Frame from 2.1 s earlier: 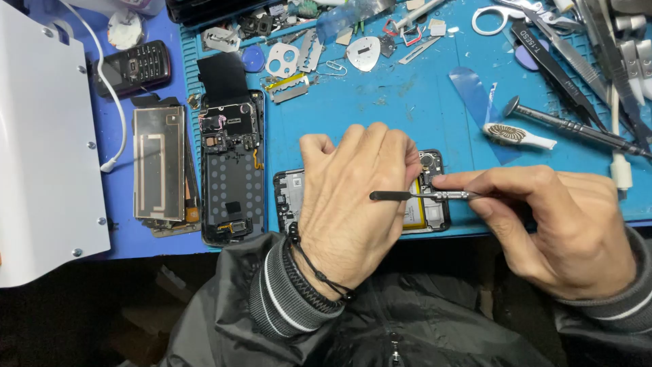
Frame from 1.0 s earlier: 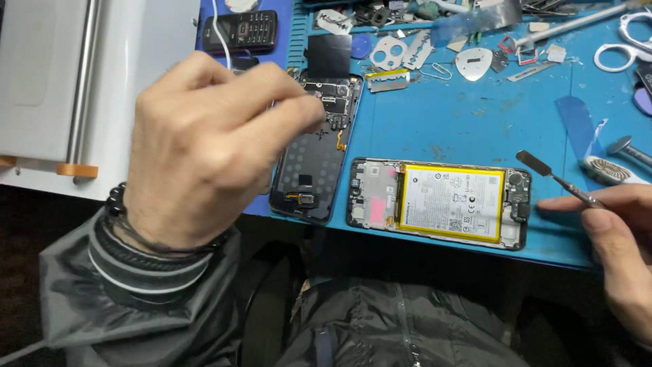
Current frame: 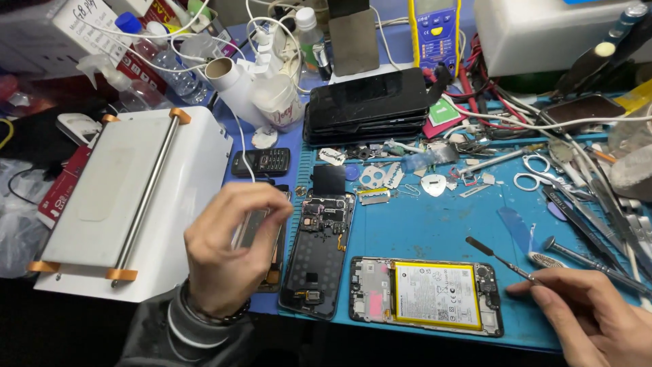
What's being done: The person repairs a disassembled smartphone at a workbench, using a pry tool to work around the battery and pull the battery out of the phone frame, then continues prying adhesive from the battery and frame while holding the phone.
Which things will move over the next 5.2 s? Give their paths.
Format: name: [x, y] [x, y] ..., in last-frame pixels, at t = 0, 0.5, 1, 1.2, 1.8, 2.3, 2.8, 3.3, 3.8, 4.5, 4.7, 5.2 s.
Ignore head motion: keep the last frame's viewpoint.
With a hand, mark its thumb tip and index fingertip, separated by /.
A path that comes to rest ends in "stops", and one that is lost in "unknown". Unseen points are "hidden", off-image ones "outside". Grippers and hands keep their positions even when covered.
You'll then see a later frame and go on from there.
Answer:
double-ended metal pry tool: [528, 277] [542, 271] [539, 279] [569, 274] [643, 315] [650, 333] [593, 349] [542, 363] [523, 353] outside outside outside
left hand: [288, 214]/[285, 205] [309, 203]/[305, 187] [306, 212]/[299, 195] [338, 335]/[329, 308] [497, 339]/[464, 276] [495, 342]/[481, 282] [494, 339]/[470, 284] [495, 330]/[473, 288] [490, 327]/[475, 287] [485, 326]/[468, 285] [485, 325]/[468, 286] [490, 326]/[473, 285]
right hand: [542, 294]/[545, 274] [554, 288]/[538, 280] [547, 289]/[546, 273] [571, 287]/[569, 270] outside/[604, 306] outside/[616, 319] outside/[576, 364] outside outside outside outside outside/[524, 366]

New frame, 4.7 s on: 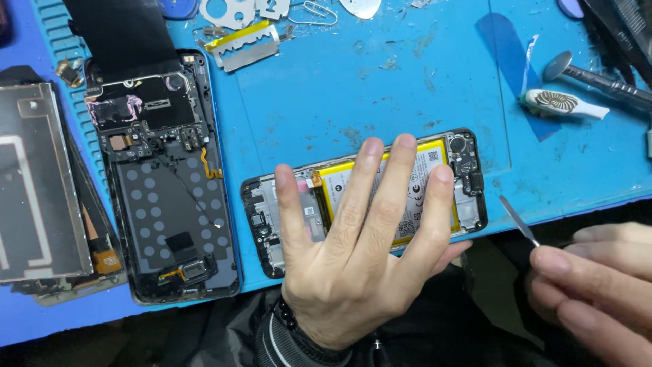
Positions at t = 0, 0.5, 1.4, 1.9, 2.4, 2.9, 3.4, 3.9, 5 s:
phone frame with yellow-edged battery: [364, 202] [364, 202] [364, 202] [364, 202] [364, 202] [364, 202] [364, 202] [366, 211] [413, 282]
double-ended metal pry tool: [538, 247] [522, 285] [482, 275] [477, 303] [484, 318] [508, 274] [596, 225] [561, 229] [596, 223]
left hand: [469, 225]/[443, 174] [476, 226]/[450, 170] [441, 201]/[454, 167] [455, 235]/[463, 181] [457, 230]/[460, 178] [471, 230]/[445, 173] [481, 257]/[447, 181] [335, 285]/[289, 186] [371, 338]/[397, 310]
right hand: [533, 308]/[573, 318] [518, 312]/[510, 254] [459, 255]/[455, 277] [476, 260]/[455, 270] [471, 279]/[456, 269] [522, 325]/[519, 278] outside/[601, 198] [566, 229]/[492, 203] outside/[582, 208]

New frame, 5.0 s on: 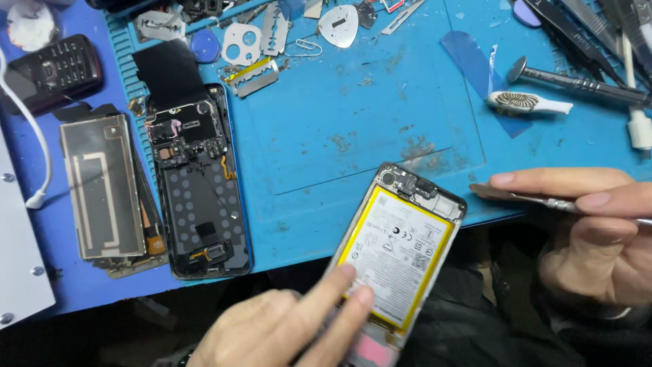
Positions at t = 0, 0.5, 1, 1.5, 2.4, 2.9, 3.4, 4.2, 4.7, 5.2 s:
phone frame with yellow-edged battery: [392, 270] [419, 253] [357, 235] [363, 248] [375, 236] [371, 236] [368, 239] [367, 240] [370, 239] [366, 247]
double-ended metal pry tool: [570, 207] [563, 198] [595, 187] [486, 172] [526, 208] [511, 203] [467, 191] [476, 204] [497, 216] [466, 190]
left hand: [346, 319]/[366, 292] [455, 282]/[476, 289] [375, 268]/[373, 243] [348, 216]/[346, 217] [352, 210]/[347, 214] [345, 206]/[344, 214] [341, 207]/[338, 213] [341, 211]/[337, 216] [345, 211]/[341, 212] [340, 214]/[336, 218]
right hand: [621, 232]/[564, 193] [588, 207]/[537, 176] [568, 270]/[527, 163] [498, 163]/[469, 160] [545, 216]/[524, 193] [521, 206]/[496, 194] [509, 210]/[482, 191] [512, 231]/[484, 196] [518, 226]/[492, 202] unknown

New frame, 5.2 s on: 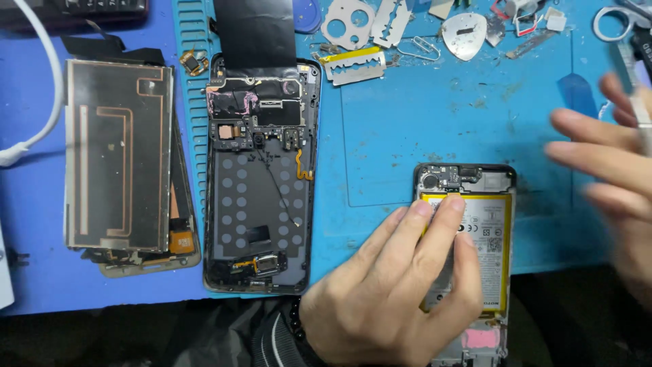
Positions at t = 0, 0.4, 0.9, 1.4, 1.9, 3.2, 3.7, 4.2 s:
phone frame with yellow-edged battery: [463, 271] [463, 282] [462, 276] [485, 314] hidden [506, 297] [521, 310] [547, 214]
double-ended metal pry tool: [535, 224] [545, 189] [575, 190] [448, 209] hidden outside [617, 317] [627, 321]
small black charging port board: [455, 176] [460, 174] [490, 151] [362, 146] hidden [295, 197] stops
left hand: [453, 233]/[462, 238] [454, 250]/[461, 245] [456, 243]/[464, 242] [486, 277]/[493, 263] [427, 215]/[434, 196] [478, 329]/[497, 321] [475, 326]/[499, 318] [505, 283]/[535, 237]

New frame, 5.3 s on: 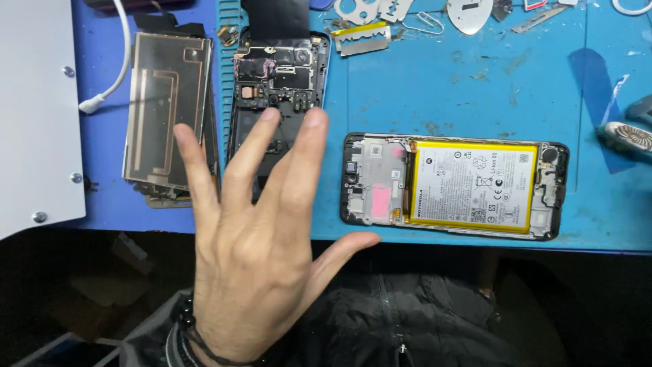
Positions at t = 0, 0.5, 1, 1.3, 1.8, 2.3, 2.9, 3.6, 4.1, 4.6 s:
thin blue plastic strip: [599, 107] [599, 107] [599, 107] [599, 107] [599, 107] [599, 107] [625, 75] [514, 297] [527, 306] hidden
left hand: [383, 234]/[314, 132] [389, 229]/[350, 122] [454, 261]/[434, 171] [435, 238]/[424, 147] [408, 272]/[415, 275] [385, 263]/[388, 260] [399, 288]/[404, 288] [500, 324]/[486, 247] [498, 315]/[488, 316] [495, 262]/[490, 149]

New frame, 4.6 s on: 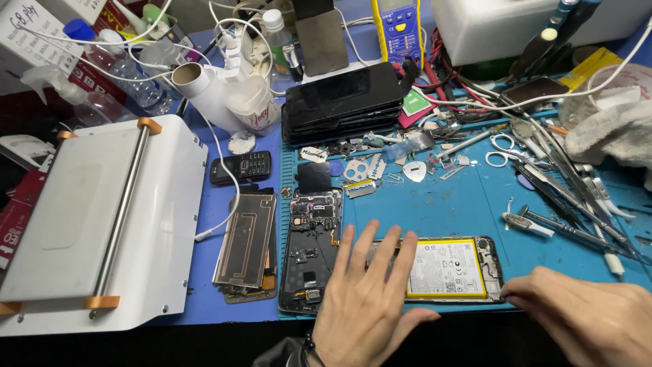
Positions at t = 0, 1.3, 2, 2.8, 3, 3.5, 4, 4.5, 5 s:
phone frame with yellow-edged battery: [430, 269] [426, 247] [378, 228] [381, 228] [381, 227] [385, 228] [389, 253] [384, 258] [384, 262]
thin blue plastic strip: hidden [484, 236] [440, 216] [423, 219] [421, 218] [414, 215] hidden hidden hidden
left hand: [441, 311]/[413, 242] [364, 260]/[432, 222] [313, 226]/[387, 189] [315, 233]/[384, 194] [315, 234]/[384, 194] [322, 234]/[386, 186] [320, 242]/[386, 203] [317, 246]/[387, 209] [318, 242]/[391, 210]
right hand: [530, 308]/[508, 290] [469, 243]/[454, 251] [452, 226]/[441, 200] [428, 223]/[430, 219] [427, 221]/[429, 217] [426, 222]/[422, 213] [421, 236]/[412, 222] [415, 238]/[403, 225] [413, 237]/[407, 227]

